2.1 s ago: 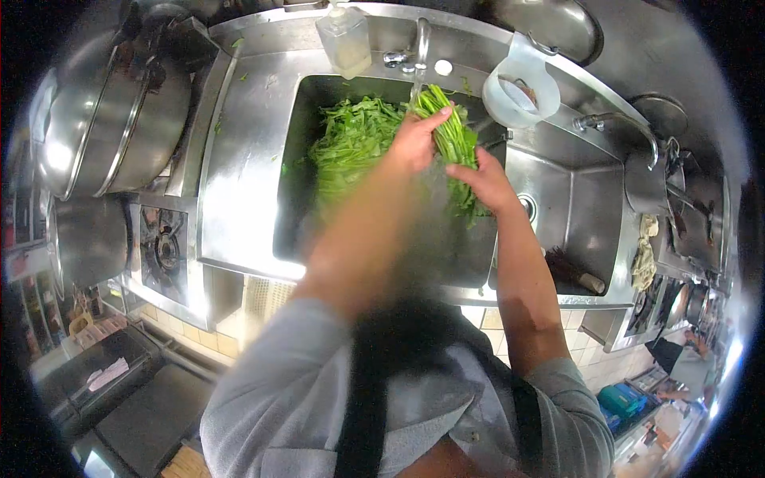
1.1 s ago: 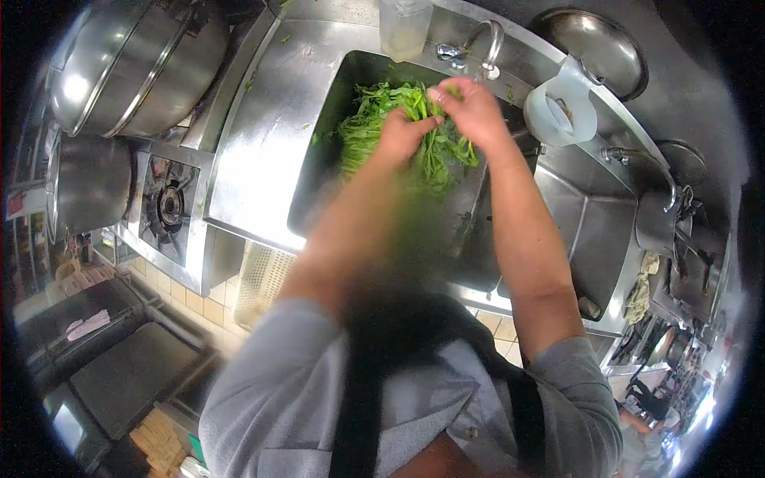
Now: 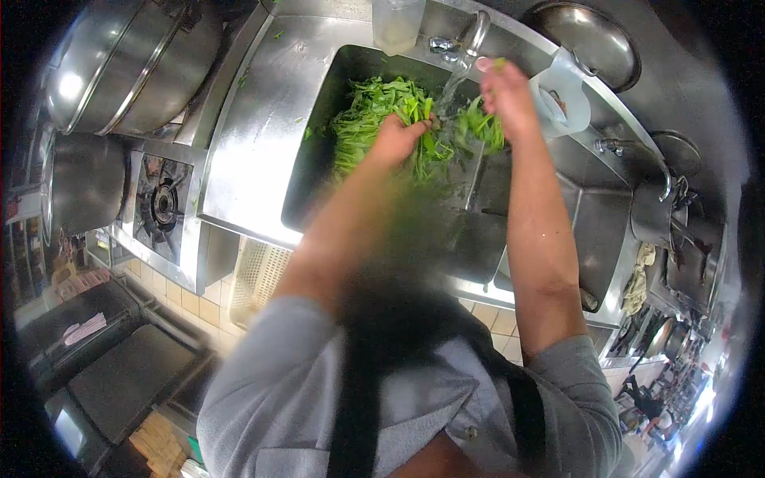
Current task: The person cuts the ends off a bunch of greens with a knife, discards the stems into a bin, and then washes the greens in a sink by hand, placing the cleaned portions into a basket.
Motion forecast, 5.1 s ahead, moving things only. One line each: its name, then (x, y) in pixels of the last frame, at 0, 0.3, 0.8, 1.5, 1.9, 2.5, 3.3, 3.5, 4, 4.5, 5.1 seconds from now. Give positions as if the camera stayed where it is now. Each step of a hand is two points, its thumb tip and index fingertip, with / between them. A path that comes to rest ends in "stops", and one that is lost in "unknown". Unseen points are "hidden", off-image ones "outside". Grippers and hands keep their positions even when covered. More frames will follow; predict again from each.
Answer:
bunch of leafy greens: (433, 146) (444, 143) (441, 145) (436, 136) (439, 148) (427, 152) (434, 154) (439, 142) (443, 142) (455, 146) (458, 145)
left hand: (431, 122)/(429, 119) (430, 124)/(429, 120) (450, 114)/(442, 110) (424, 110)/(414, 115) (442, 120)/(429, 122) (439, 125)/(425, 125) (432, 119)/(423, 118) (419, 117)/(413, 118) (429, 114)/(424, 113) (443, 114)/(438, 115) (440, 120)/(441, 121)
right hand: (479, 66)/(478, 68) (466, 74)/(463, 77) (443, 90)/(447, 91) (490, 56)/(482, 60) (440, 93)/(444, 90) (428, 99)/(432, 83) (428, 95)/(433, 91) (465, 72)/(463, 71) (455, 77)/(455, 77) (462, 82)/(460, 76) (468, 84)/(466, 83)

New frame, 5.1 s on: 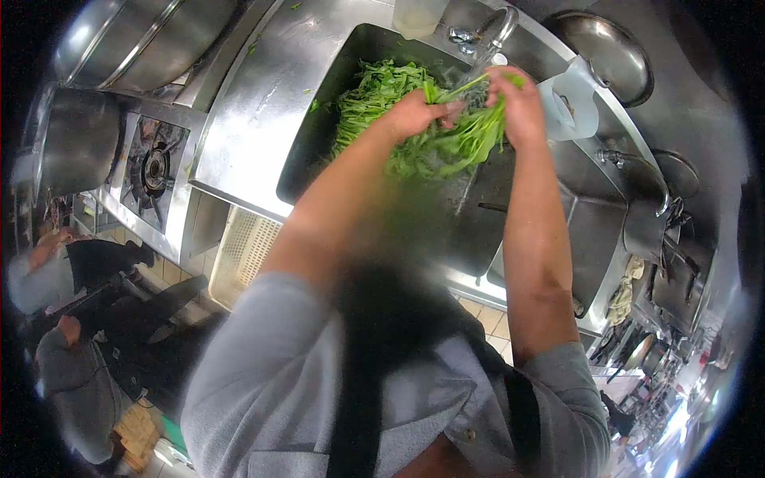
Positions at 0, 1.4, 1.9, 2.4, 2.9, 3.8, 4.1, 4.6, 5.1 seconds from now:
bunch of leafy greens: (469, 134) (474, 143) (479, 145) (493, 140) (518, 117) (481, 142) (475, 144) (474, 139) (505, 156)
left hand: (452, 107)/(453, 108) (462, 95)/(435, 84) (474, 97)/(462, 81) (483, 93)/(471, 78) (440, 110)/(434, 88) (478, 80)/(478, 65) (462, 77)/(462, 66) (469, 74)/(464, 74) (430, 132)/(421, 128)
right hand: (487, 75)/(484, 74) (478, 74)/(481, 76) (468, 72)/(478, 71) (492, 67)/(501, 66) (526, 66)/(528, 59) (483, 95)/(484, 93) (479, 96)/(476, 92) (468, 90)/(473, 83) (543, 116)/(537, 111)

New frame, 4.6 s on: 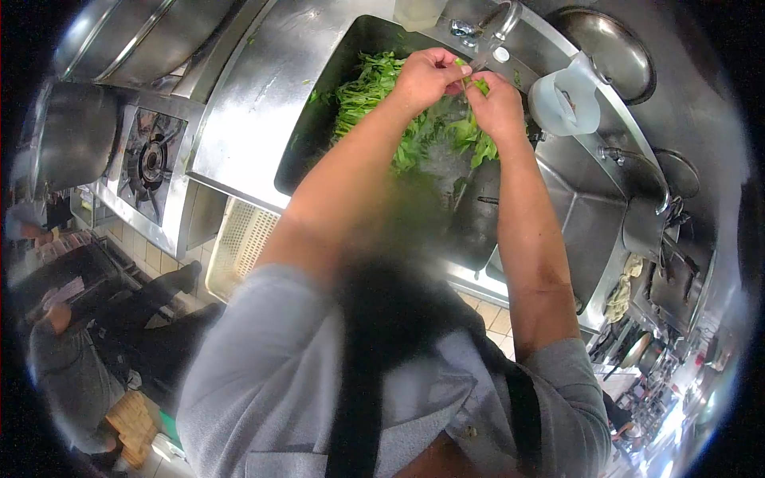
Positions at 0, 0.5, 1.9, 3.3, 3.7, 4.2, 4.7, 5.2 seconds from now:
bunch of leafy greens: (475, 131) (505, 148) (298, 211) (270, 228) stops
bunch of leafy greens: hidden hidden hidden (371, 101) (371, 96) (368, 101) (367, 97) (414, 88)
left hand: (471, 67)/(465, 67) (430, 125)/(421, 120) (273, 204)/(268, 209) (285, 117)/(252, 107) stops
right hand: (470, 82)/(475, 75) (545, 110)/(539, 106) (445, 68)/(444, 69) (376, 98)/(378, 71) (376, 100)/(374, 87) (368, 101)/(370, 86) (362, 99)/(365, 88) (414, 69)/(418, 58)

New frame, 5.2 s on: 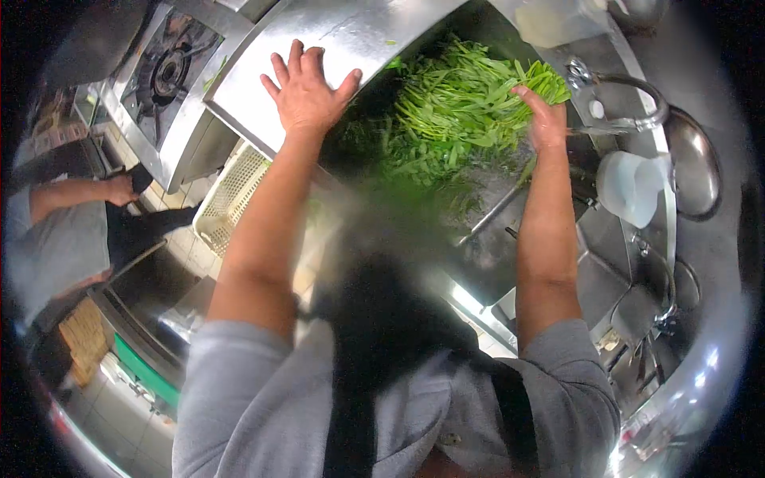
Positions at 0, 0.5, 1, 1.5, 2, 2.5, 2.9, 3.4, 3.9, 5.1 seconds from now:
bunch of leafy greens: (508, 105) (546, 155) (571, 157) (571, 185) (580, 188) (576, 204) (570, 220) (603, 235) (587, 200) (525, 143)
left hand: (355, 73)/(317, 46) (528, 153)/(514, 80) (591, 165)/(592, 146) (586, 170)/(591, 140) (578, 171)/(578, 131) (562, 131)/(564, 116) (567, 116)/(558, 104) (498, 188)/(521, 156) (573, 110)/(573, 92) (554, 114)/(550, 106)
right hand: (519, 87)/(525, 75) (558, 135)/(554, 114) (549, 187)/(573, 155) (569, 221)/(574, 201) (580, 225)/(585, 205) (579, 240)/(584, 221) (571, 254)/(576, 238) (591, 269)/(603, 252) (577, 227)/(586, 210) (583, 126)/(578, 121)

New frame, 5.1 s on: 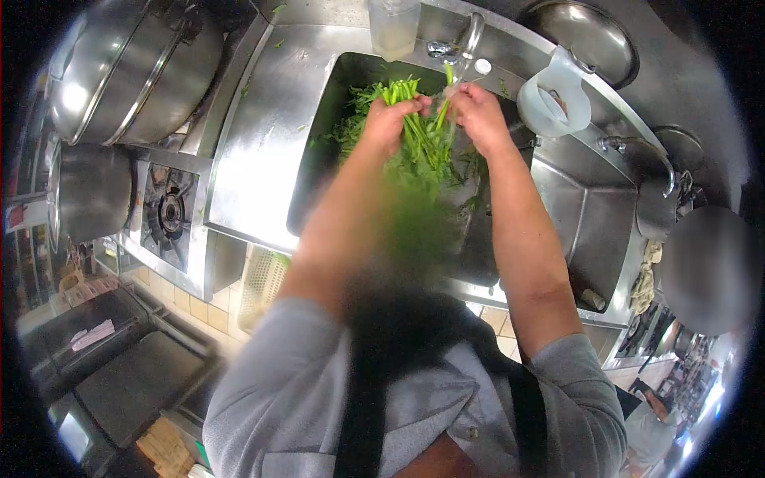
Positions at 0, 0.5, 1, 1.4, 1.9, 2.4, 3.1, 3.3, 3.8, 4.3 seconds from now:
bunch of leafy greens: (418, 137) (410, 123) (413, 126) (417, 134) (434, 137) (439, 139) (431, 141) (432, 146) (424, 138) (431, 141)
left hand: (421, 102)/(419, 97) (422, 75)/(419, 68) (427, 81)/(419, 74) (431, 92)/(425, 85) (445, 89)/(438, 89) (449, 91)/(444, 92) (431, 92)/(423, 95) (433, 95)/(417, 98) (439, 100)/(429, 95) (439, 94)/(431, 94)
right hand: (450, 91)/(449, 90) (440, 84)/(435, 89) (445, 102)/(447, 100) (461, 92)/(458, 96) (447, 111)/(450, 103) (458, 108)/(459, 101) (470, 104)/(472, 103) (441, 126)/(442, 118) (462, 120)/(459, 111) (479, 90)/(475, 88)

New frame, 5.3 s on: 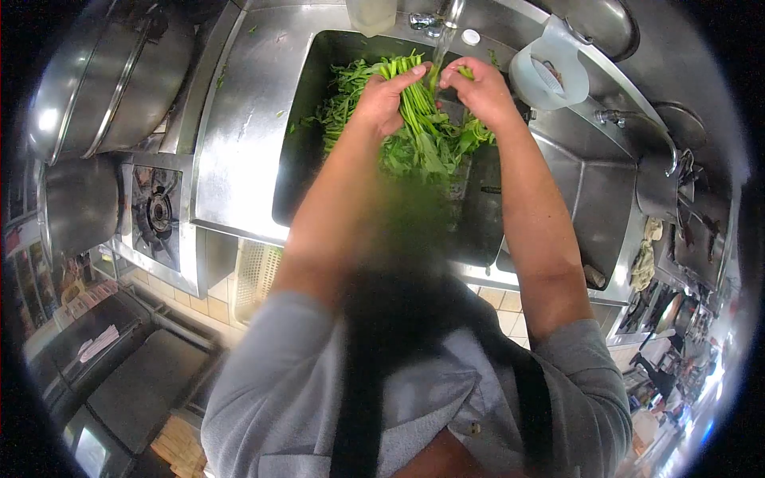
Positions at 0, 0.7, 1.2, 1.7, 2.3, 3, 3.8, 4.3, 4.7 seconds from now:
bunch of leafy greens: (421, 122) (421, 124) (416, 128) (379, 132) (410, 114) (412, 115) (422, 120) (435, 116) (437, 125)
left hand: (422, 64)/(426, 68) (421, 71)/(420, 70) (420, 86)/(419, 81) (370, 85)/(373, 80) (407, 65)/(413, 62) (424, 71)/(419, 66) (424, 68)/(418, 66) (421, 62)/(417, 63) (435, 70)/(431, 67)
right hand: (442, 72)/(444, 70) (434, 69)/(438, 68) (427, 71)/(430, 72) (466, 40)/(464, 41) (416, 83)/(424, 78) (432, 90)/(433, 83) (441, 79)/(445, 72) (498, 66)/(492, 62) (440, 84)/(451, 65)

